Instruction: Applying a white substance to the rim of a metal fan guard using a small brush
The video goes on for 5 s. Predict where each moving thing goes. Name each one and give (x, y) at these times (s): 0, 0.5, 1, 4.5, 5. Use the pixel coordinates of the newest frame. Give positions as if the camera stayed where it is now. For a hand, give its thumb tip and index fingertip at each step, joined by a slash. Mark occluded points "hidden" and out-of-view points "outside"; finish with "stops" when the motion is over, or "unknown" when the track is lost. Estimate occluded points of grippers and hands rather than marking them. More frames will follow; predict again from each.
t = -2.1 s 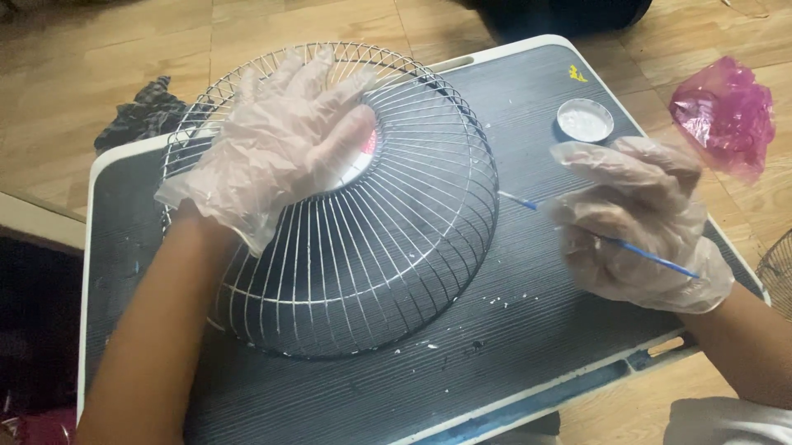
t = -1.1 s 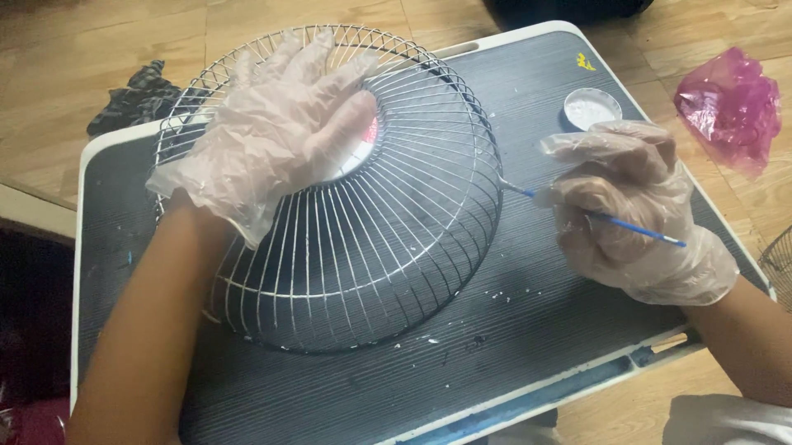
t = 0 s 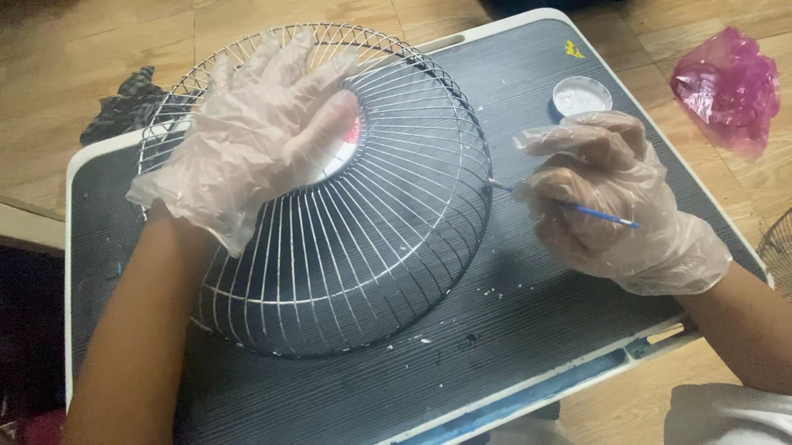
small blue paintbrush: (572, 205) (573, 204) (698, 127) (515, 89) (551, 47)
right hand: (545, 198)/(522, 187) (545, 193)/(529, 189) (643, 112)/(631, 98) (518, 73)/(525, 90) (540, 100)/(541, 110)

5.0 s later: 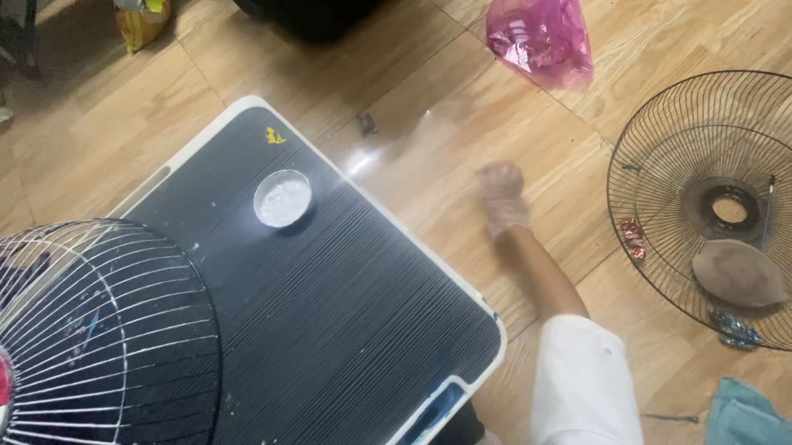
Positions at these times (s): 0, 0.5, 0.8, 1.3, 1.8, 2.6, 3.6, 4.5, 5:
small blue paintbrush: (471, 139) (503, 91) (417, 113) (438, 293) (473, 259) (469, 296) (473, 280) (471, 290) (484, 307)
right hand: (475, 176)/(478, 184) (490, 113)/(516, 72) (424, 139)/(384, 81) (398, 323)/(369, 332) (437, 281)/(444, 272) (432, 304)/(432, 297) (439, 289)/(438, 281) (452, 288)/(441, 288) (462, 312)/(459, 300)

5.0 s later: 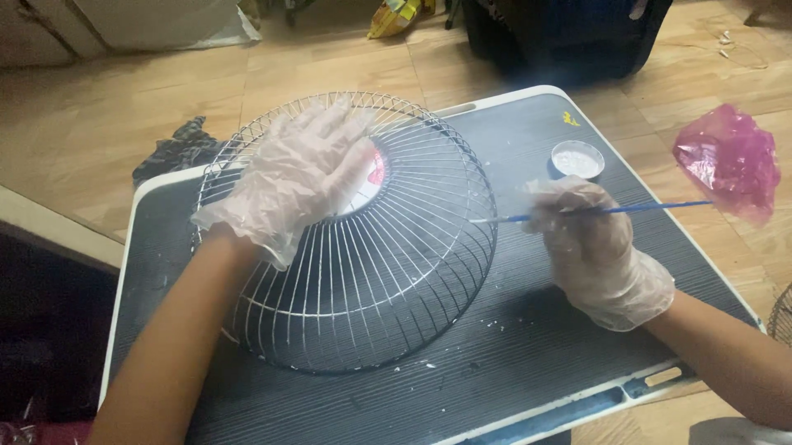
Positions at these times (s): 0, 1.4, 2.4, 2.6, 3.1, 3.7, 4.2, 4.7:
small blue paintbrush: (592, 211) (609, 208) (617, 244) (595, 258) (595, 240) (595, 217) (600, 223) (619, 218)
left hand: (378, 134)/(375, 112) (377, 149)/(374, 111) stops
right hand: (564, 219)/(568, 200) (555, 198)/(547, 192) (548, 216)/(542, 208) (535, 228)/(523, 224) (539, 225)/(532, 225) (549, 207)/(539, 201) (549, 220)/(542, 213) (559, 215)/(556, 202)

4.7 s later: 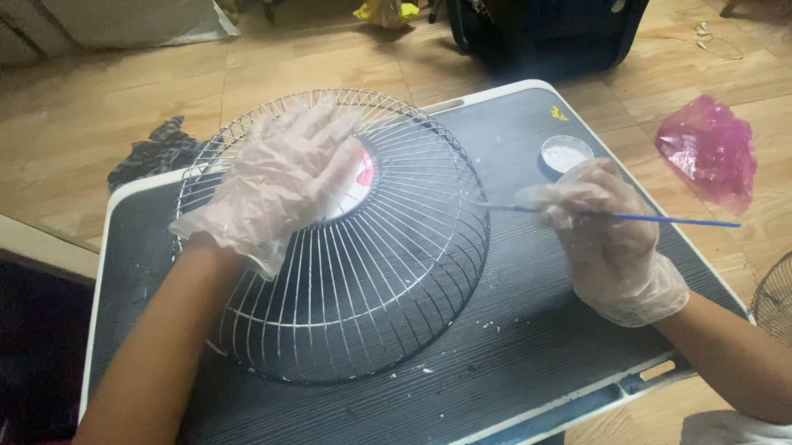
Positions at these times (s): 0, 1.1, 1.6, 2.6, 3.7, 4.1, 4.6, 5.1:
small blue paintbrush: (606, 215) (582, 218) (627, 192) (556, 307) (519, 320) (591, 285) (599, 210) (592, 221)
left hand: (361, 148)/(356, 110) (358, 146)/(355, 109) (354, 189)/(363, 149) (376, 158)/(360, 117) (344, 156)/(342, 125) (373, 120)/(367, 114) (325, 182)/(373, 106) (326, 185)/(376, 113)
right hand: (546, 212)/(543, 199) (530, 214)/(520, 207) (571, 196)/(562, 189) (552, 241)/(516, 244) (527, 240)/(488, 271) (542, 245)/(524, 244) (542, 214)/(528, 202) (549, 205)/(526, 199)

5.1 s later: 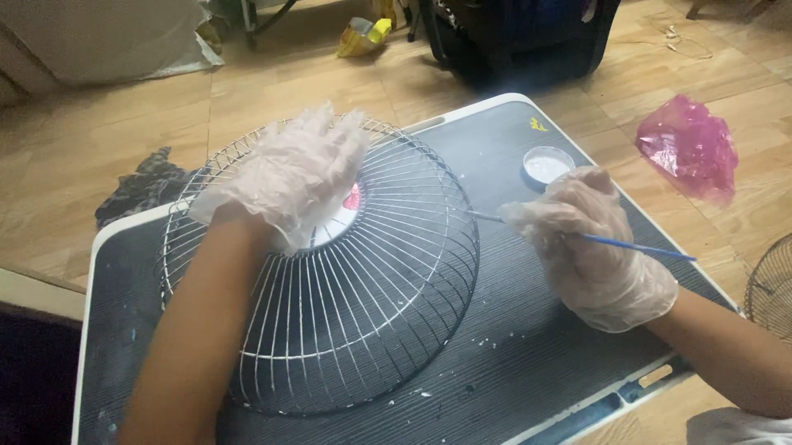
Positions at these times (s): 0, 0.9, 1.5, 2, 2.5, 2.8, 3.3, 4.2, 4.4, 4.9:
small blue paintbrush: (582, 236) (560, 218) (540, 241) (530, 220) (556, 195) (561, 219) (555, 205) (587, 236) (577, 258) (584, 210)
left hand: (314, 212)/(361, 138) (289, 225)/(359, 127) (295, 217)/(361, 125) (305, 206)/(352, 115) (297, 220)/(355, 127) (293, 219)/(354, 129) (304, 207)/(345, 118) (339, 195)/(357, 118) (325, 205)/(355, 120) (299, 227)/(353, 123)
right hand: (538, 222)/(515, 218) (514, 216)/(511, 219) (491, 231)/(490, 223) (500, 224)/(485, 216) (525, 222)/(515, 200) (549, 207)/(534, 197) (512, 223)/(494, 215) (558, 226)/(546, 227) (527, 259)/(503, 242) (521, 230)/(515, 209)

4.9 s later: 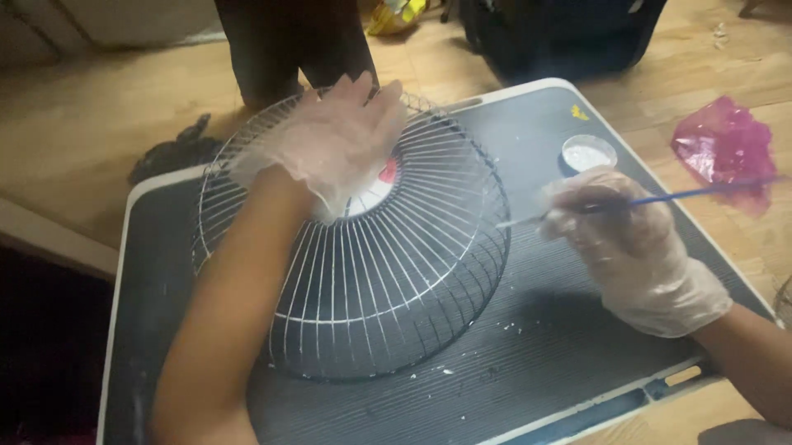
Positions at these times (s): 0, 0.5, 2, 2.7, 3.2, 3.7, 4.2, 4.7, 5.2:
small blue paintbrush: (637, 201) (687, 144) (633, 196) (622, 215) (625, 215) (608, 239) (657, 223) (615, 225) (618, 229)
left hand: (329, 202)/(393, 97) (323, 193)/(391, 102) (345, 184)/(395, 109) (340, 192)/(399, 106) (350, 190)/(403, 105) (367, 183)/(404, 109) (346, 187)/(408, 107) (332, 203)/(408, 111) (338, 191)/(409, 106)
right hand: (564, 219)/(560, 196) (604, 176)/(601, 144) (571, 194)/(564, 189) (558, 211)/(570, 212) (561, 213)/(577, 221) (557, 232)/(564, 246) (605, 223)/(604, 204) (561, 223)/(573, 221) (582, 219)/(581, 216)

